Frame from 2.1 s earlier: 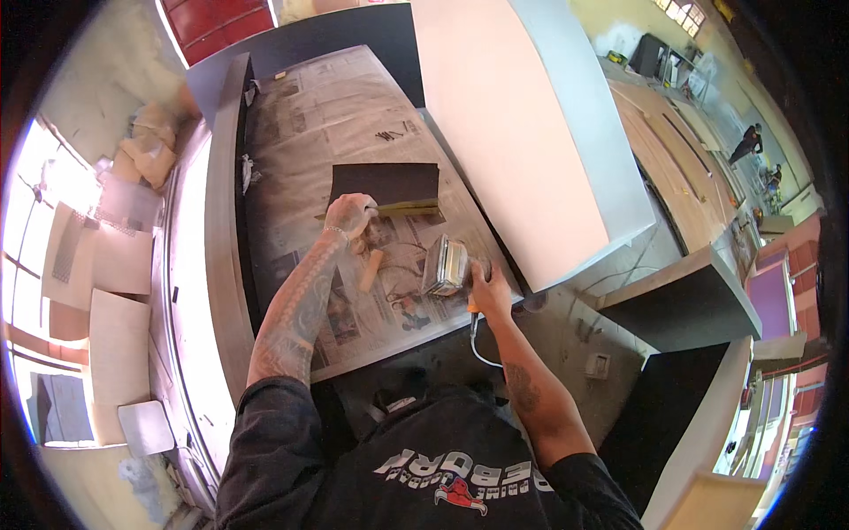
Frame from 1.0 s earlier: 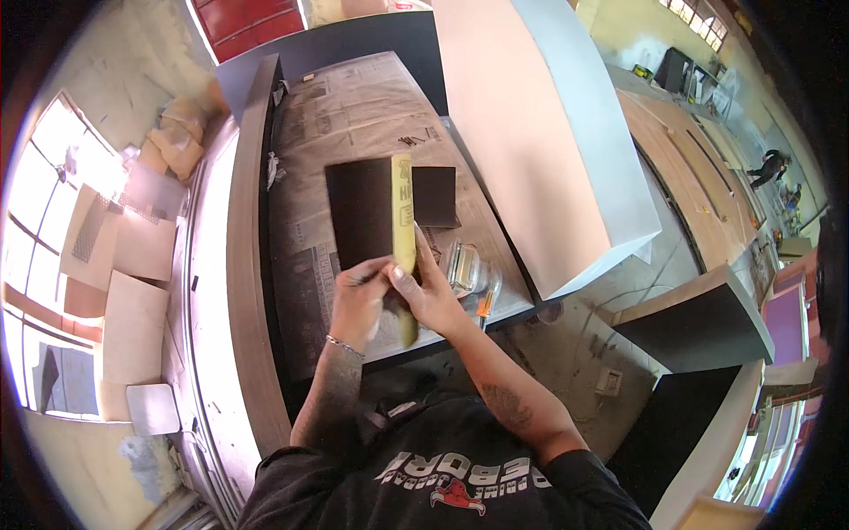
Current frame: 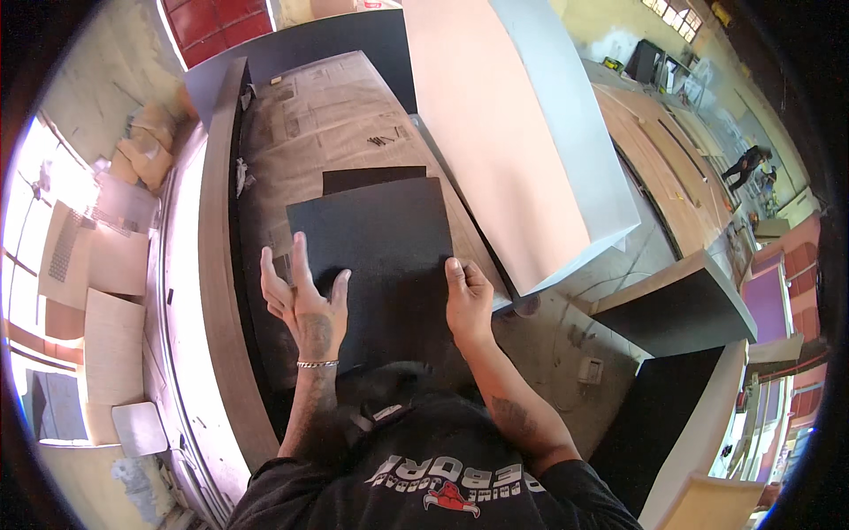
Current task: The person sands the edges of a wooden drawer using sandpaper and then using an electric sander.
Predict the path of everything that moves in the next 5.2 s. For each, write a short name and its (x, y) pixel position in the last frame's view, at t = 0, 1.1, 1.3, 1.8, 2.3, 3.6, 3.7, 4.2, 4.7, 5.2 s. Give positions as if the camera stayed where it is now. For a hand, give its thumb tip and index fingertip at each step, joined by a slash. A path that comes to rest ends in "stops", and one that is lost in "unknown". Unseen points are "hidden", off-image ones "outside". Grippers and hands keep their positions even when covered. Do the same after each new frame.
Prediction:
black sandpaper sheet with yellow backing: (375, 265) (394, 271) (415, 303) (429, 330) (442, 437) (626, 446) (620, 458) (611, 456) (616, 440) (628, 423)
left hand: (332, 273)/(299, 234) (338, 287)/(356, 272) (372, 332)/(398, 289) (324, 337)/(328, 327) (387, 428)/(375, 412) (613, 377)/(602, 381) (615, 382)/(603, 385) (613, 378)/(597, 367) (625, 369)/(603, 374) (614, 406)/(618, 356)
right hand: (447, 258)/(442, 267) (378, 374)/(381, 263) (374, 347)/(435, 262) (462, 334)/(511, 301) (518, 381)/(520, 355) (655, 480)/(658, 453) (649, 491)/(646, 456) (651, 476)/(630, 455) (646, 464)/(638, 442) (664, 444)/(641, 421)

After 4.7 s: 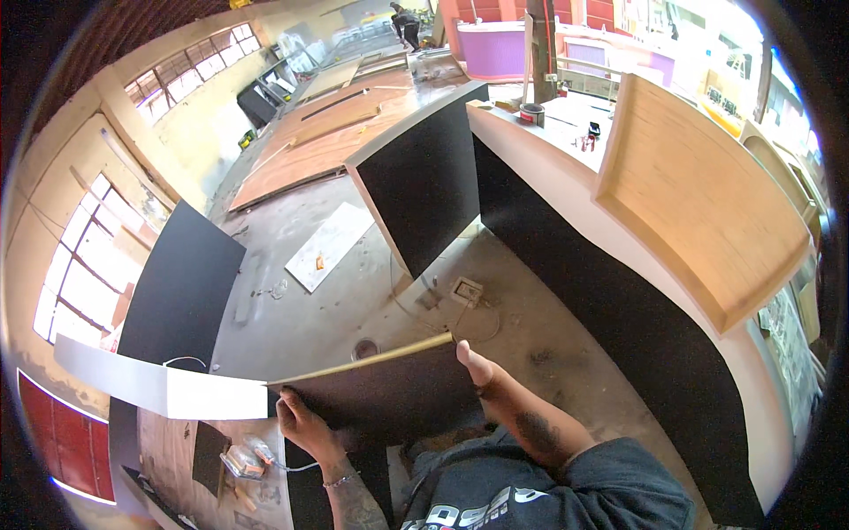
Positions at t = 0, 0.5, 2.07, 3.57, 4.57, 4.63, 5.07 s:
black sandpaper sheet with yellow backing: (382, 394) (383, 366) (380, 357) (392, 358) (405, 353) (406, 355) (410, 375)
left hand: (283, 388)/(300, 398) (345, 387)/(297, 374) (350, 404)/(337, 364) (357, 391)/(346, 362) (359, 357)/(327, 329) (361, 351)/(331, 329) (372, 358)/(366, 346)
right hand: (459, 340)/(418, 351) (443, 310)/(413, 331) (427, 351)/(414, 321) (448, 366)/(419, 326) (418, 375)/(414, 322) (418, 376)/(416, 321) (427, 338)/(427, 309)

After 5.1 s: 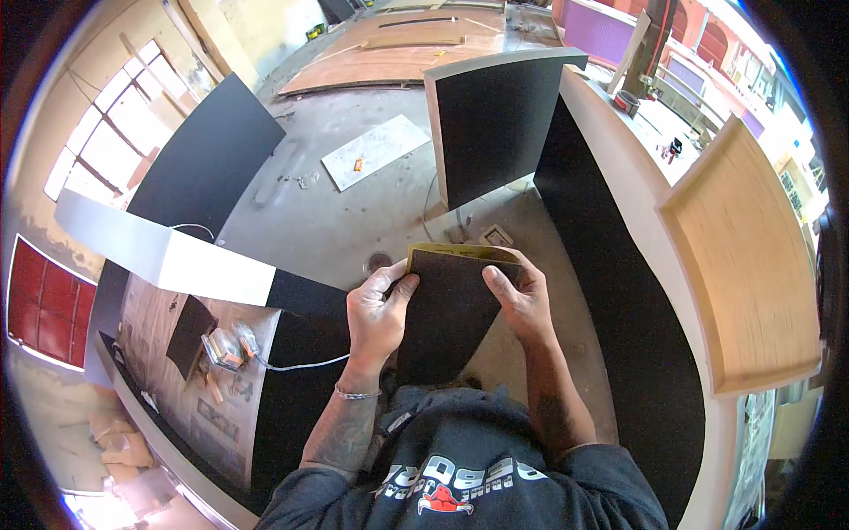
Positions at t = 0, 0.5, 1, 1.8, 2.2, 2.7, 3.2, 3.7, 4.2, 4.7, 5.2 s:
black sandpaper sheet with yellow backing: (448, 305) (456, 314) (457, 319) (448, 324) (401, 295) (399, 301) (387, 299) (387, 310) (404, 317) (409, 319) (389, 320)
left hand: (414, 273)/(411, 258) (431, 297)/(446, 274) (436, 295)/(444, 280) (421, 289)/(425, 283) (351, 270)/(349, 265) (347, 276)/(344, 281) (334, 281)/(337, 286) (326, 289)/(332, 291) (342, 290)/(344, 296) (346, 297)/(347, 300) (333, 302)/(336, 307)
right hand: (482, 271)/(487, 242) (465, 282)/(468, 268) (468, 277)/(468, 277) (454, 281)/(458, 270) (441, 310)/(445, 258) (426, 309)/(423, 280) (431, 305)/(431, 290) (437, 295)/(441, 284) (449, 289)/(455, 282) (454, 293)/(460, 286) (428, 305)/(421, 292)

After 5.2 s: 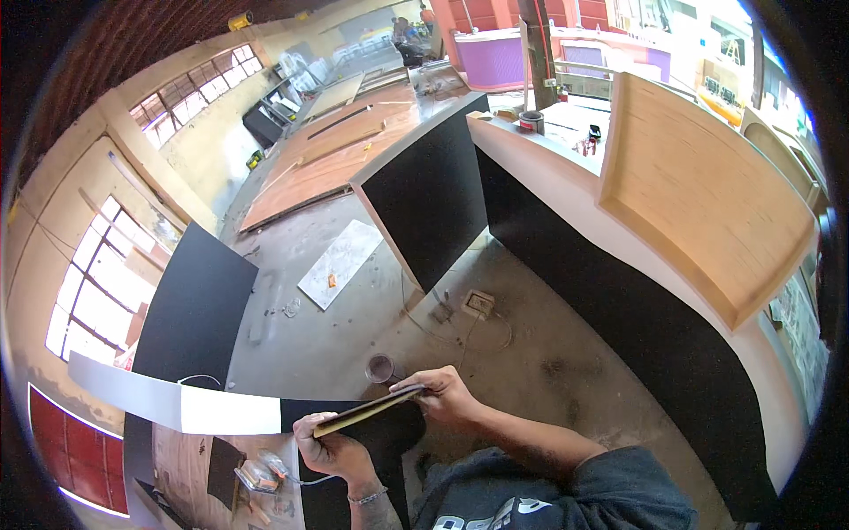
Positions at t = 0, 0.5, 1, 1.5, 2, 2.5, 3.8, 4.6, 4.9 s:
black sandpaper sheet with yellow backing: (374, 416) (375, 416) (369, 420) (356, 419) (352, 412) (337, 390) (383, 405) (402, 408) (401, 415)
left hand: (322, 415)/(324, 418) (318, 417)/(326, 422) (314, 420)/(320, 425) (305, 419)/(306, 421) (291, 422)/(293, 418) (299, 448)/(296, 424) (375, 409)/(351, 393) (399, 417)/(377, 398) (393, 427)/(379, 401)
right hand: (406, 393)/(395, 384) (413, 386)/(419, 382) (408, 396)/(404, 390) (401, 397)/(399, 392) (406, 397)/(405, 388) (405, 395)/(406, 389) (410, 382)/(407, 372) (421, 360)/(427, 360) (417, 355)/(425, 362)

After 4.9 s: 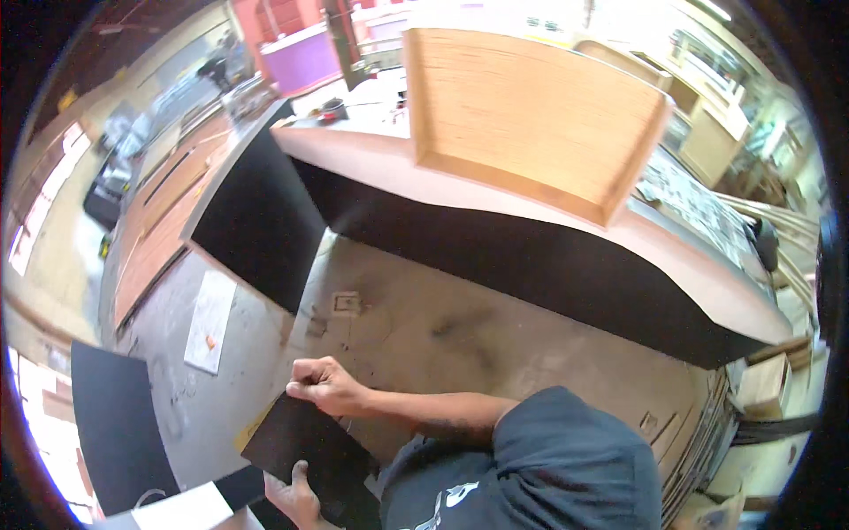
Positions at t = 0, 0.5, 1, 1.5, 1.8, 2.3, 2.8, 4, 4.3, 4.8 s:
black sandpaper sheet with yellow backing: (305, 448) (297, 441) (290, 445) (291, 448) (281, 448) (248, 455) (265, 459) (303, 445) (327, 459) (334, 455)
left hand: (306, 461)/(281, 443) (294, 451)/(270, 439) (275, 453)/(255, 446) (280, 452)/(255, 445) (269, 456)/(246, 449) (240, 465)/(228, 465) (210, 457)/(184, 458) (281, 452)/(276, 448) (288, 447)/(288, 440) (289, 451)/(287, 446)
right hand: (286, 386)/(297, 388) (289, 385)/(295, 387) (300, 415)/(302, 409) (299, 417)/(306, 409) (303, 423)/(308, 414) (295, 426)/(299, 425) (301, 424)/(297, 422) (303, 434)/(273, 421) (306, 435)/(303, 428) (313, 436)/(309, 430)

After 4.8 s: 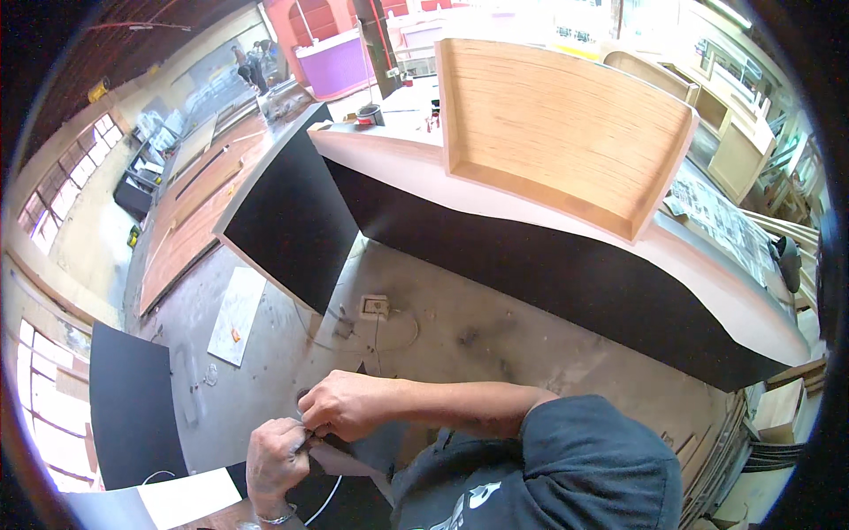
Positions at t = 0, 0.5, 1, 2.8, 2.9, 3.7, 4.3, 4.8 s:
black sandpaper sheet with yellow backing: (348, 450) (346, 452) (346, 441) (342, 370) (340, 372) (379, 323) (425, 305) (377, 337)
black sandpaper half sheet: hidden hidden hidden hidden hidden (290, 396) outside outside
left hand: (304, 444)/(303, 438) (299, 445)/(294, 440) (277, 419)/(270, 423) (284, 382)/(275, 381) (282, 384)/(272, 382) (278, 415)/(282, 410) outside outside
right hand: (329, 430)/(325, 424) (319, 428)/(317, 429) (323, 377)/(329, 372) (386, 299)/(386, 305) (383, 302)/(385, 308) (388, 294)/(387, 296) (434, 297)/(434, 301) (383, 321)/(391, 317)

